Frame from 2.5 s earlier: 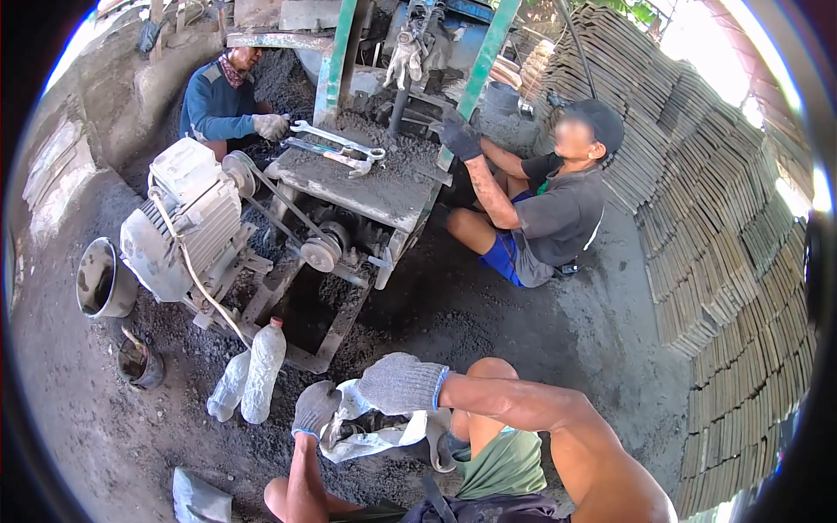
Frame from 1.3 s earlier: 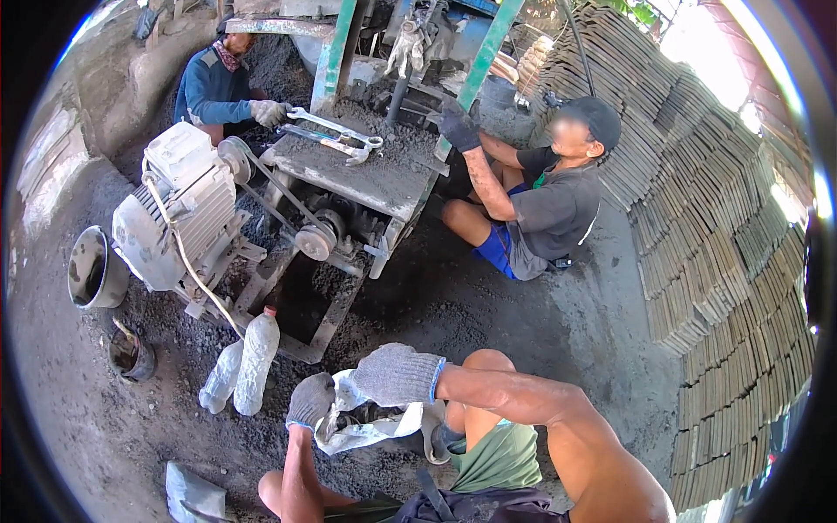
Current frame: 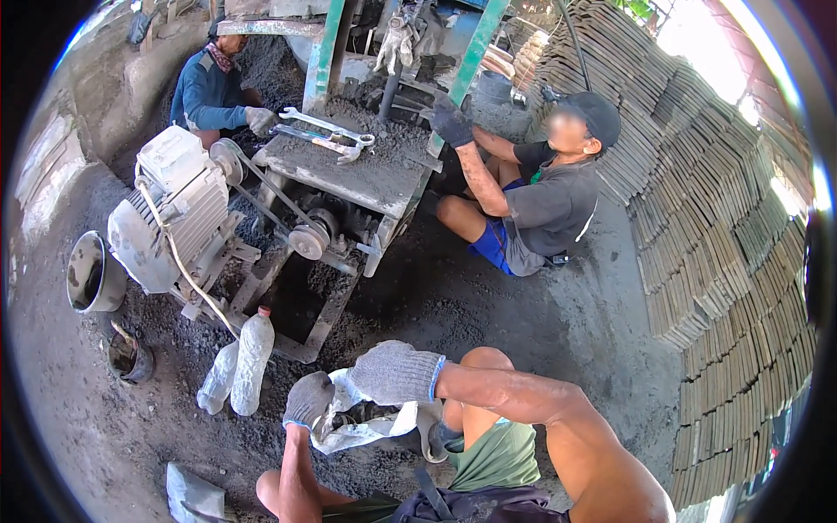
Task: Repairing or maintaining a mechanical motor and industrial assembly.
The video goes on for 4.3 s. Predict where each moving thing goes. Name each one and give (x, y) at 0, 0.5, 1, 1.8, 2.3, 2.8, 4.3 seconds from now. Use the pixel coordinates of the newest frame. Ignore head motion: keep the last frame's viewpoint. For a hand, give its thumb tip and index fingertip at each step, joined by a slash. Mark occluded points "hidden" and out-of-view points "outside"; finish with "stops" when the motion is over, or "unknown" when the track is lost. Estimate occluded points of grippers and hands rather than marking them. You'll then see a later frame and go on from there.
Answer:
left hand: (333, 387)/(327, 386) (323, 408)/(322, 395) (332, 386)/(326, 387) (332, 386)/(327, 386) (332, 385)/(328, 384) (332, 384)/(326, 386) (321, 382)/(315, 383)

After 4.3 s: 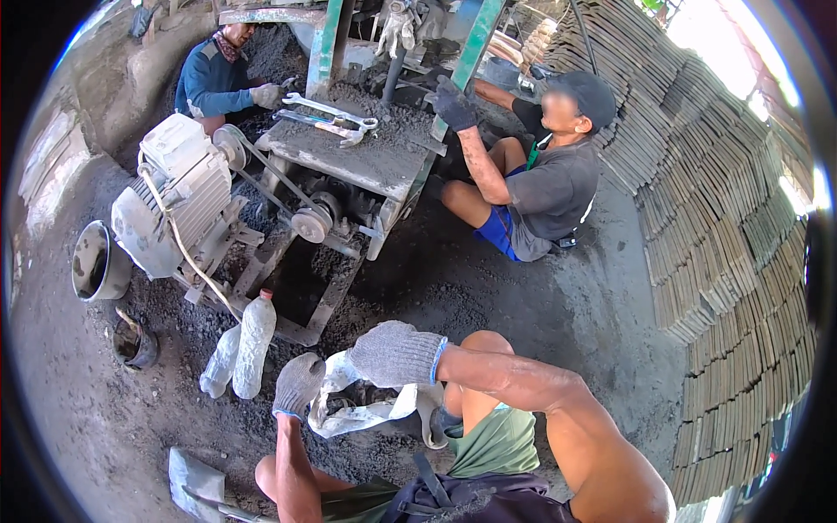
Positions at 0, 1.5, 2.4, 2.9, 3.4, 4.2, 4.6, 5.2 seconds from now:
white plastic bag of parts: (369, 399) (358, 395) (358, 395) (353, 396) (356, 402) (352, 399) stops
left hand: (321, 365)/(316, 366) (315, 386)/(301, 364) (302, 368)/(288, 352) (307, 387)/(302, 366) (314, 382)/(313, 362) stops

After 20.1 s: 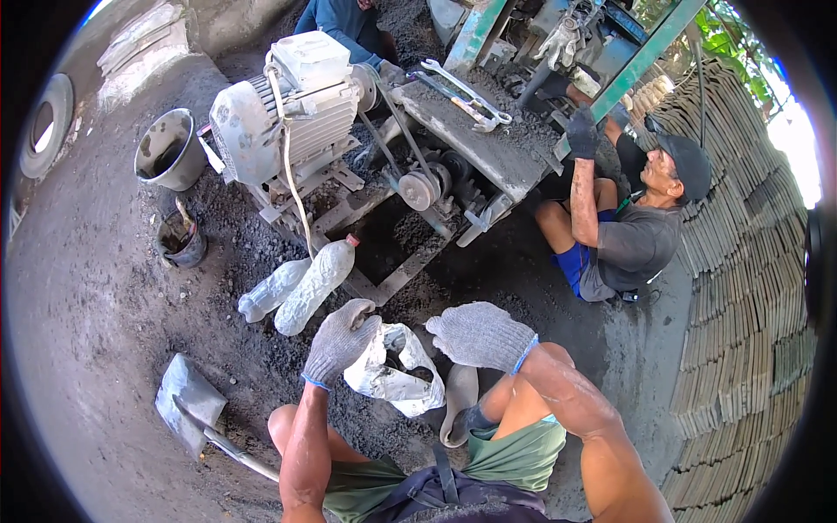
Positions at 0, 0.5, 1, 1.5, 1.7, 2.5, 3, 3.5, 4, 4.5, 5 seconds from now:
left hand: (378, 322)/(369, 306) (378, 324)/(370, 308) (380, 328)/(373, 307) (376, 324)/(374, 307) (376, 323)/(372, 306) (376, 322)/(370, 304) (372, 320)/(364, 303) (369, 317)/(360, 301) (362, 306)/(352, 296) (355, 317)/(352, 303) (355, 325)/(350, 307)

